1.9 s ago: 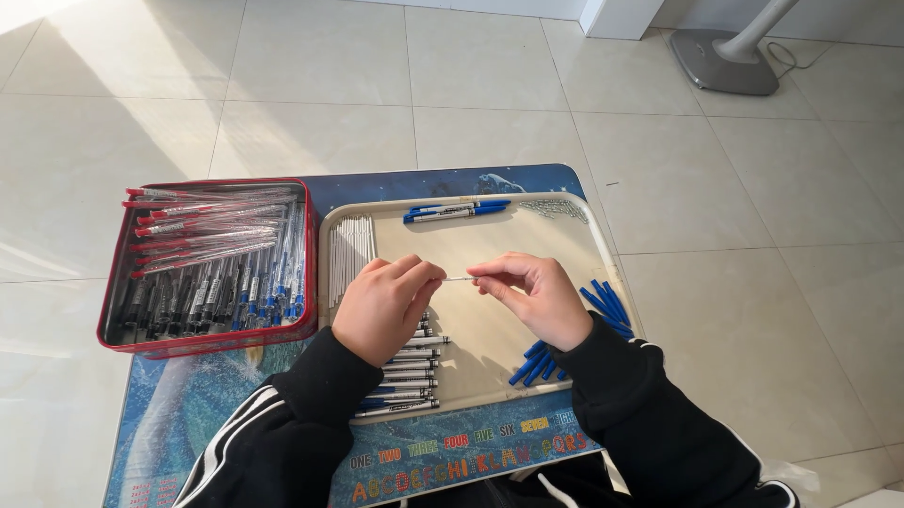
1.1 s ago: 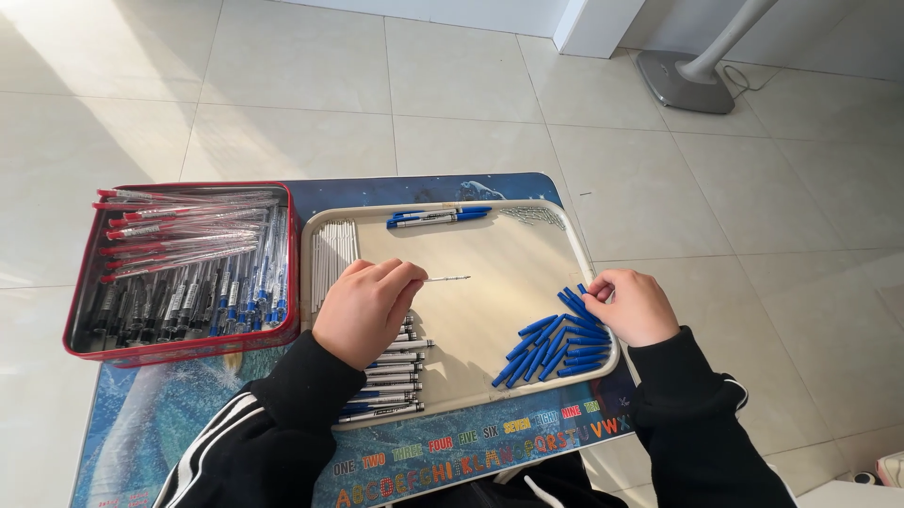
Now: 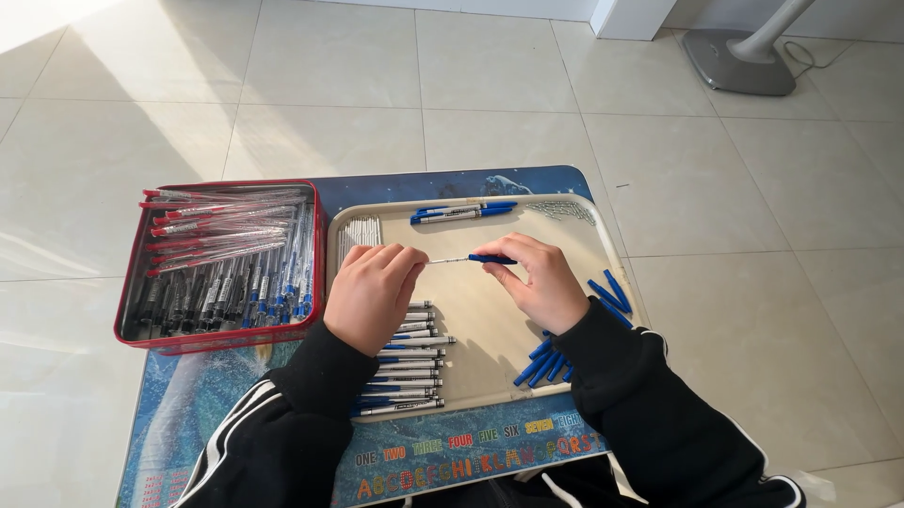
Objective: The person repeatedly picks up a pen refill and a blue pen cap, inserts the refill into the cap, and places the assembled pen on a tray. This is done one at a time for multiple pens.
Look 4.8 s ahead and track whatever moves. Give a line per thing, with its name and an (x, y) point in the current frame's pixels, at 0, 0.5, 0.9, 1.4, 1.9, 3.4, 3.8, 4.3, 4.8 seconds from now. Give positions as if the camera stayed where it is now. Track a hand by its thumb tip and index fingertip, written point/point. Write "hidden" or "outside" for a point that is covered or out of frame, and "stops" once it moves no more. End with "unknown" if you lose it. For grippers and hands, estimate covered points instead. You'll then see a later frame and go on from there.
white pen refill: (432, 262) (448, 281) (473, 262) (469, 268) hidden hidden hidden hidden hidden
blue pen cap: (492, 260) (474, 280) (498, 265) (498, 269) (478, 282) stops
white pen barrel with blue clicker: hidden hidden hidden (406, 273) (424, 288) stops
left hand: (419, 265)/(426, 265) (444, 285)/(445, 281) (416, 302)/(414, 293) (414, 279)/(413, 273) (436, 291)/(435, 287) (441, 285)/(446, 280) stops
right hand: (486, 264)/(473, 252) (468, 284)/(453, 276) (492, 271)/(482, 262) (494, 275)/(481, 268) (471, 286)/(457, 279) (469, 280)/(463, 282) (463, 292)/(457, 262) (463, 295)/(459, 265) (468, 284)/(462, 284)

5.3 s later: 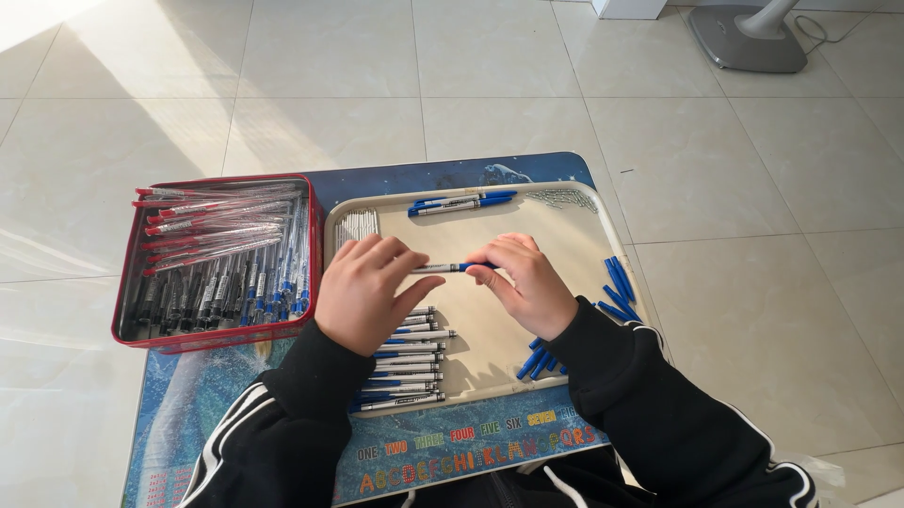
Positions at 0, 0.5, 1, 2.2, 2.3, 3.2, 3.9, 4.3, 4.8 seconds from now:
blue pen cap: (480, 265) (471, 315) (464, 333) (456, 301) (469, 291) hidden (508, 235) (502, 224) (495, 210)
white pen barrel with blue clicker: (424, 270) (408, 263) (399, 279) (379, 291) (385, 304) (451, 507) (418, 248) (403, 237) (407, 235)
left hand: (437, 275)/(427, 261) (373, 240)/(444, 249) (362, 245)/(430, 282) (355, 263)/(421, 284) (366, 275)/(415, 285) (393, 261)/(406, 281) (366, 247)/(389, 257) (360, 245)/(383, 254) (353, 243)/(374, 252)
right hand: (468, 269)/(463, 271) (457, 306)/(450, 326) (451, 323)/(435, 334) (451, 301)/(433, 309) (460, 293)/(439, 297) (498, 476)/(508, 465) (481, 235)/(482, 231) (467, 220)/(459, 210) (410, 243)/(409, 244)

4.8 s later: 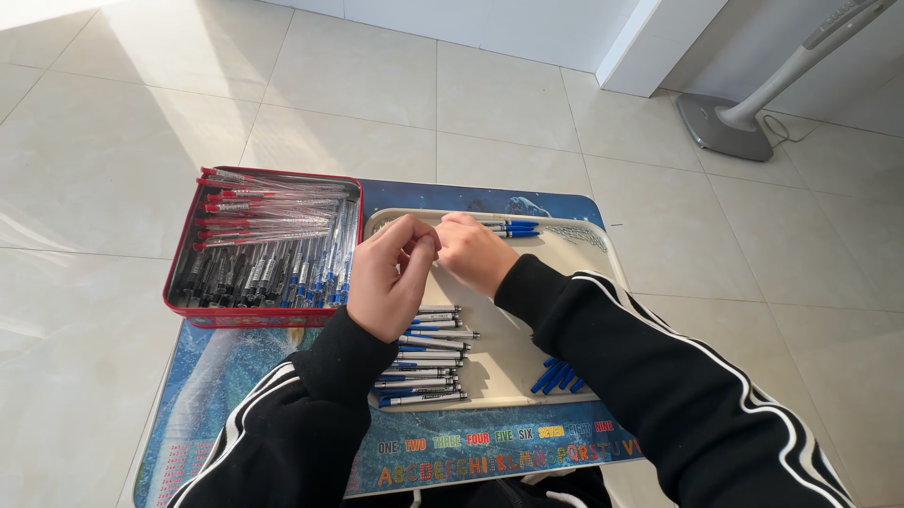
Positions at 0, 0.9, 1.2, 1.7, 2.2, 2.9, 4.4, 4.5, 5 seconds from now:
white pen refill: hidden (411, 231) (462, 248) (463, 241) (474, 256) (479, 262) (481, 277) stops
left hand: (425, 236)/(441, 247) (409, 232)/(417, 223) (450, 250)/(448, 262) (447, 252)/(453, 253) (458, 264)/(462, 268) (467, 270)/(469, 273) (460, 279)/(463, 282) stops
right hand: (441, 253)/(442, 254) (428, 219)/(431, 225) (474, 249)/(479, 248) (576, 220)/(573, 217) (603, 247)/(600, 245) (574, 258)/(565, 244) (627, 289)/(620, 287) (640, 304)/(636, 302) (622, 308)/(623, 304)

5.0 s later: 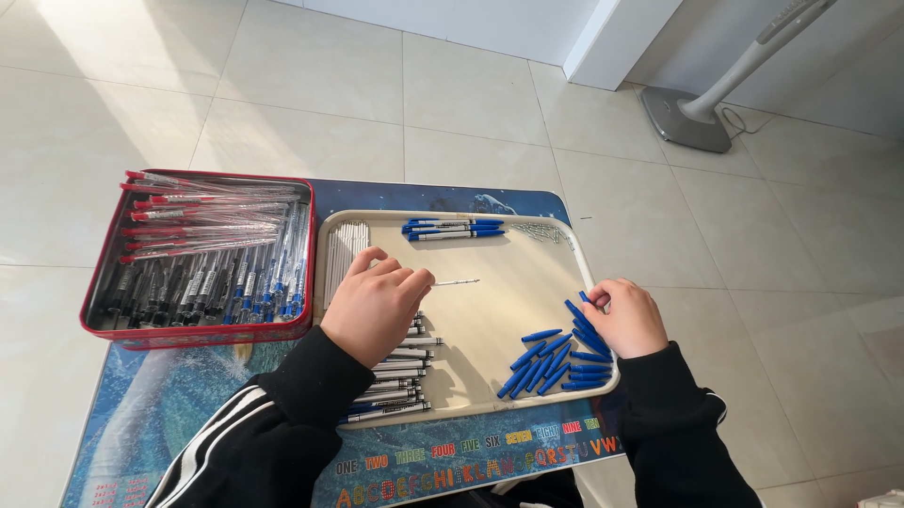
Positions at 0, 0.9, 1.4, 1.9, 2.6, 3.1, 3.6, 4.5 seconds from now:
blue pen cap: (590, 302) (500, 281) (511, 275) (501, 283) stops
white pen barrel with blue clicker: hidden hidden hidden (422, 293) (450, 292) stops
left hand: (421, 287)/(422, 288) (420, 282)/(421, 285) (414, 283)/(413, 282) (402, 304)/(399, 301) (430, 301)/(430, 299) (436, 293)/(437, 289) stops
right hand: (588, 307)/(589, 302) (471, 287)/(464, 280) (480, 284)/(465, 277) (480, 288)/(466, 285) (462, 299)/(448, 292) (472, 294)/(470, 287) (472, 282)/(465, 294) (462, 299)/(456, 292)

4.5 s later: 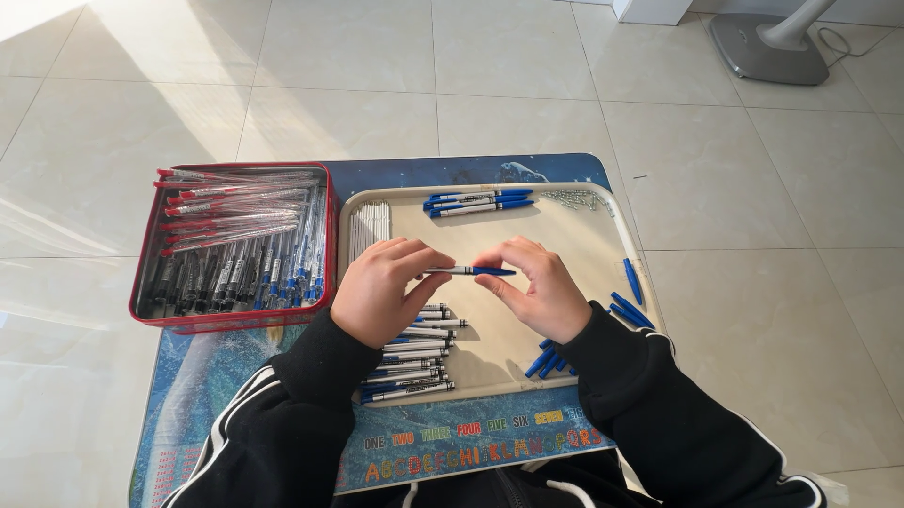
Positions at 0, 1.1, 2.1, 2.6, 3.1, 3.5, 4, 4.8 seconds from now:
blue pen cap: (494, 271) (487, 266) (482, 272) (512, 229) (512, 220) stops
white pen barrel with blue clicker: (436, 271) (427, 253) (406, 273) (460, 233) (441, 226) stops
white pen refill: hidden hidden hidden hidden hidden hidden (387, 249) (409, 249)
left hand: (447, 270)/(451, 269) (370, 230)/(451, 242) (371, 235)/(454, 245) (375, 225)/(392, 207) (357, 223)/(386, 215) (337, 214)/(367, 214) (322, 209)/(352, 209) (336, 215)/(360, 217)
right hand: (478, 277)/(471, 269) (480, 274)/(468, 257) (472, 284)/(465, 263) (503, 234)/(501, 231) (474, 218)/(469, 208) (400, 243)/(392, 244) (399, 250)/(390, 251) (384, 251)/(388, 258)

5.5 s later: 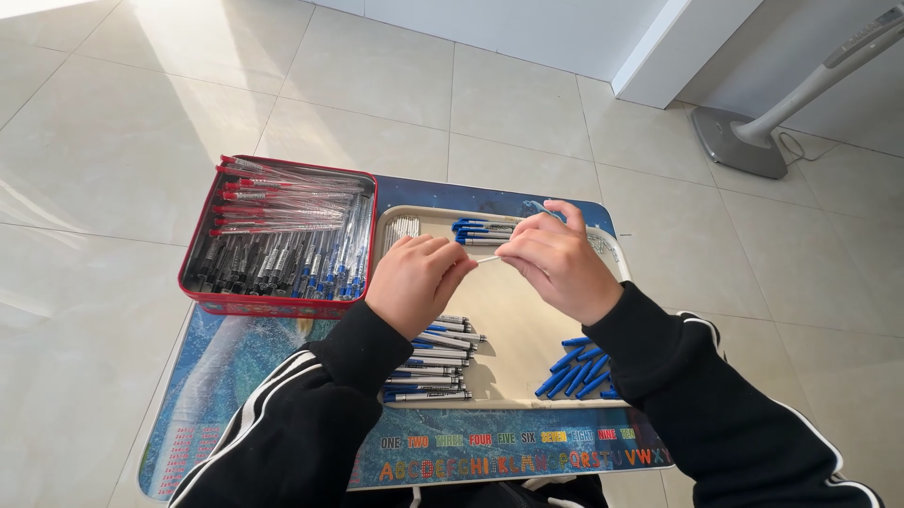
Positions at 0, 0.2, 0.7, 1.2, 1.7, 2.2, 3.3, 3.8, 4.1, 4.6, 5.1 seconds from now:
white pen refill: (480, 260) (485, 270) (478, 264) (482, 267) (484, 269) (494, 279) (497, 294) (493, 288) (491, 285) (465, 265) (473, 273)
blue pen cap: (635, 312) (635, 312) (635, 312) (635, 312) (635, 312) (635, 312) (635, 312) (634, 318) (614, 301) (520, 275) (514, 278)
left hand: (470, 260)/(462, 269) (474, 274)/(468, 279) (468, 270)/(472, 272) (471, 273)/(474, 274) (473, 273)/(476, 275) (483, 278)/(481, 283) (487, 292)/(481, 297) (484, 288)/(478, 292) (481, 285)/(477, 288) (453, 268)/(456, 267) (459, 275)/(459, 276)
right hand: (503, 256)/(500, 257) (497, 273)/(498, 261) (617, 254)/(616, 250) (617, 263)/(616, 264) (585, 264)/(575, 263) (538, 285)/(528, 281) (519, 298)/(512, 290) (638, 312)/(643, 314) (612, 306)/(612, 303) (515, 277)/(506, 268) (511, 283)/(504, 274)

